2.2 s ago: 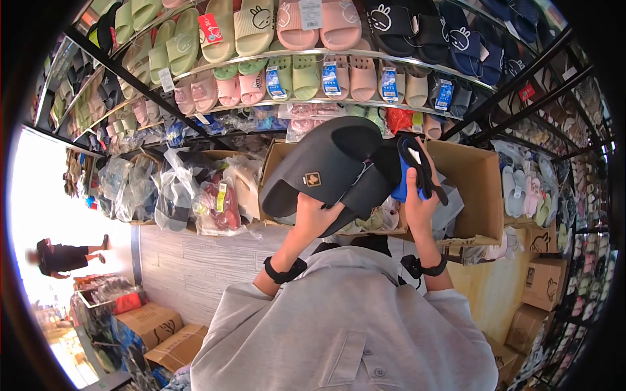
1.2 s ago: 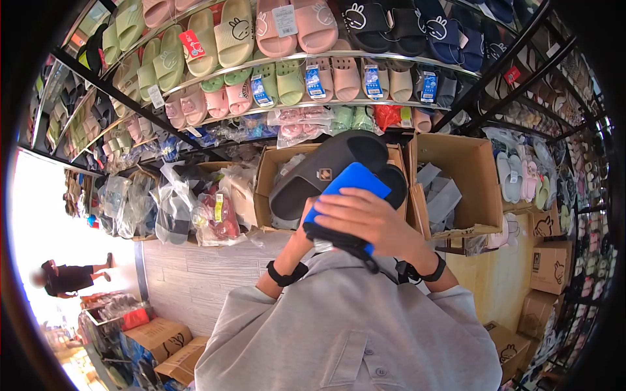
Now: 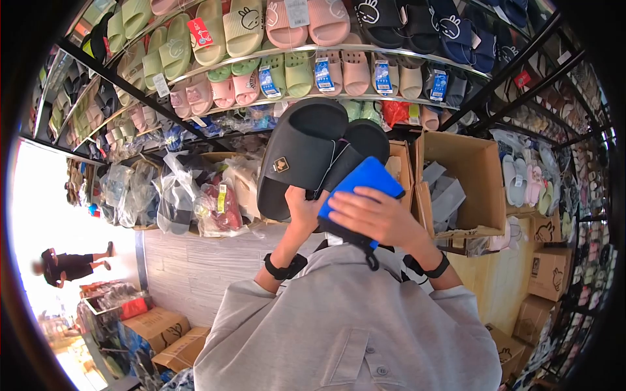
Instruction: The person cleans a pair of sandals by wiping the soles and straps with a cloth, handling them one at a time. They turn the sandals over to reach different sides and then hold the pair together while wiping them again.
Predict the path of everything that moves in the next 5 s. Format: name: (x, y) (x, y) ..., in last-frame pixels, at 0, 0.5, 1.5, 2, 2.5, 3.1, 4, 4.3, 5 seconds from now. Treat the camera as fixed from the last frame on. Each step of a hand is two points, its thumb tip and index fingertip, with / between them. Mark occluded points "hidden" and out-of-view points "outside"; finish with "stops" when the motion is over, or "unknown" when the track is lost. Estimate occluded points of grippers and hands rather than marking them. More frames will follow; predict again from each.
pair of black slide sandals: (327, 166) (328, 170) (327, 152) (325, 155) (322, 176) (321, 181) (323, 174) (316, 169) (325, 177)
blue cleaning cloth mitt with black cuff: (360, 198) (414, 158) (357, 214) (361, 198) (376, 178) (369, 186) (359, 188) (341, 212) (402, 165)
left hand: (326, 185)/(316, 175) (327, 190)/(319, 177) (308, 164)/(305, 149) (306, 167)/(306, 155) (312, 180)/(322, 169) (314, 183)/(323, 169) (324, 187)/(329, 174) (315, 184)/(322, 171) (319, 174)/(316, 152)
right hand: (355, 224)/(334, 211) (405, 157)/(420, 131) (349, 240)/(329, 233) (349, 224)/(332, 214) (375, 193)/(360, 171) (363, 207)/(348, 191) (350, 212)/(337, 195) (339, 238)/(316, 233) (392, 160)/(404, 136)

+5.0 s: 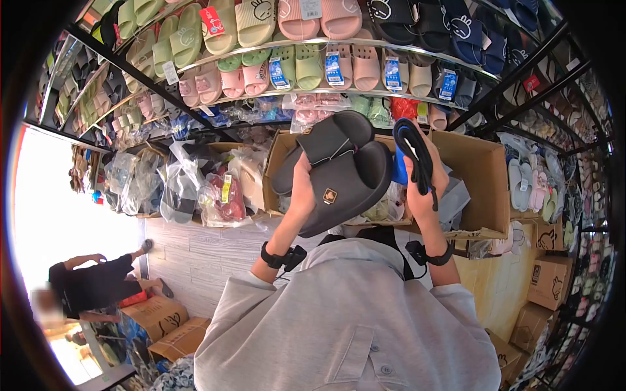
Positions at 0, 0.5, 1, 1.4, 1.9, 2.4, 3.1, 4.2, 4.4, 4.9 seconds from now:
pair of black slide sandals: (333, 168) (316, 166) (328, 166) (344, 166) (343, 166) (346, 164) (348, 161) (350, 136) (368, 128) (375, 133)
blue cleaning cloth mitt with black cuff: (411, 158) (396, 185) (377, 198) (405, 190) (415, 187) (413, 186) (407, 186) (389, 164) (383, 171) (410, 175)
left hand: (326, 164)/(324, 142) (305, 168)/(296, 146) (328, 179)/(318, 148) (297, 165)/(282, 147) (288, 164)/(305, 164) (285, 161)/(279, 149) (312, 162)/(299, 135) (318, 147)/(319, 137) (339, 143)/(338, 133) (353, 148)/(344, 138)
right hand: (401, 153)/(413, 129) (410, 152)/(399, 148) (381, 167)/(371, 169) (412, 159)/(403, 161) (424, 155)/(416, 161) (422, 154)/(413, 161) (409, 157)/(402, 150) (382, 169)/(390, 141) (368, 187)/(361, 162) (403, 181)/(406, 157)

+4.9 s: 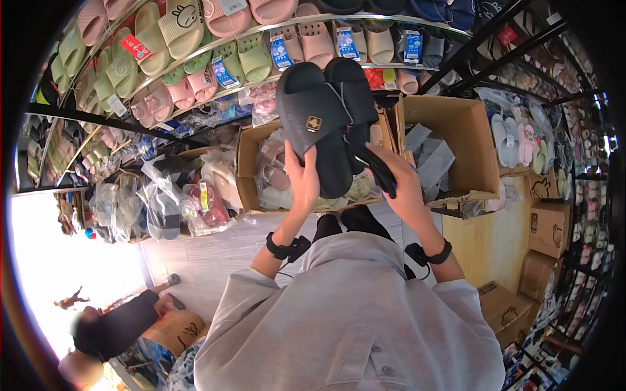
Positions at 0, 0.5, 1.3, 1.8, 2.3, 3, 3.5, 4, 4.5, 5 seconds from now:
pair of black slide sandals: (331, 122) (323, 112) (312, 106) (335, 127) (369, 124) (368, 126) (362, 126) (360, 138) (349, 135) (351, 139)
blue cleaning cloth mitt with black cuff: (376, 168) (394, 177) (389, 180) (413, 173) (404, 162) (403, 177) (410, 203) (454, 110) (406, 173) (410, 161)
left hand: (308, 145)/(299, 133) (299, 135)/(290, 126) (275, 144)/(275, 132) (306, 164)/(289, 144) (345, 161)/(328, 159) (369, 174)/(350, 152) (352, 145)/(331, 131) (354, 154)/(344, 134) (342, 149)/(332, 133) (346, 162)/(342, 137)
right hand: (369, 175)/(367, 148) (386, 177)/(377, 154) (386, 191)/(372, 182) (424, 145)/(401, 139) (424, 134)/(401, 130) (414, 169)/(397, 161) (409, 197)/(389, 180) (448, 115)/(452, 90) (404, 198)/(387, 197) (398, 186)/(384, 174)

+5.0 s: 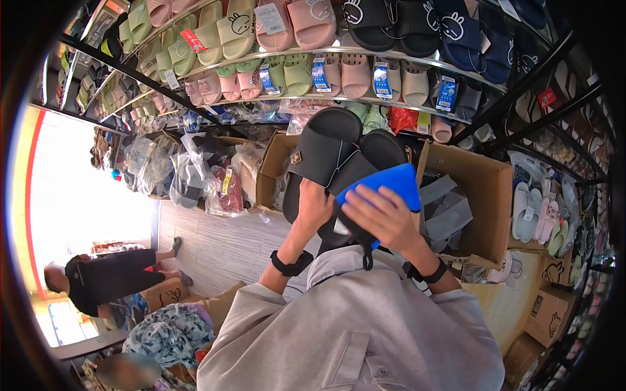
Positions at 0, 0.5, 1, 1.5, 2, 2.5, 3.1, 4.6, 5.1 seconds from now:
pair of black slide sandals: (342, 168) (337, 175) (336, 175) (338, 172) (337, 163) (331, 166) (324, 161) (330, 195) (339, 194)
blue cleaning cloth mitt with black cuff: (379, 200) (387, 191) (396, 189) (396, 186) (367, 199) (377, 187) (346, 224) (366, 182) (386, 171)
left hand: (332, 187)/(334, 164) (329, 192)/(333, 168) (329, 187)/(328, 168) (327, 181)/(327, 162) (321, 174)/(320, 166) (317, 169)/(321, 165) (313, 167)/(316, 159) (360, 220)/(367, 201) (362, 213)/(364, 207)
right hand: (362, 220)/(348, 205) (368, 213)/(361, 190) (375, 206)/(373, 181) (384, 204)/(373, 181) (353, 223)/(338, 205) (370, 208)/(353, 190) (340, 246)/(316, 243) (352, 206)/(335, 184) (363, 179)/(365, 157)

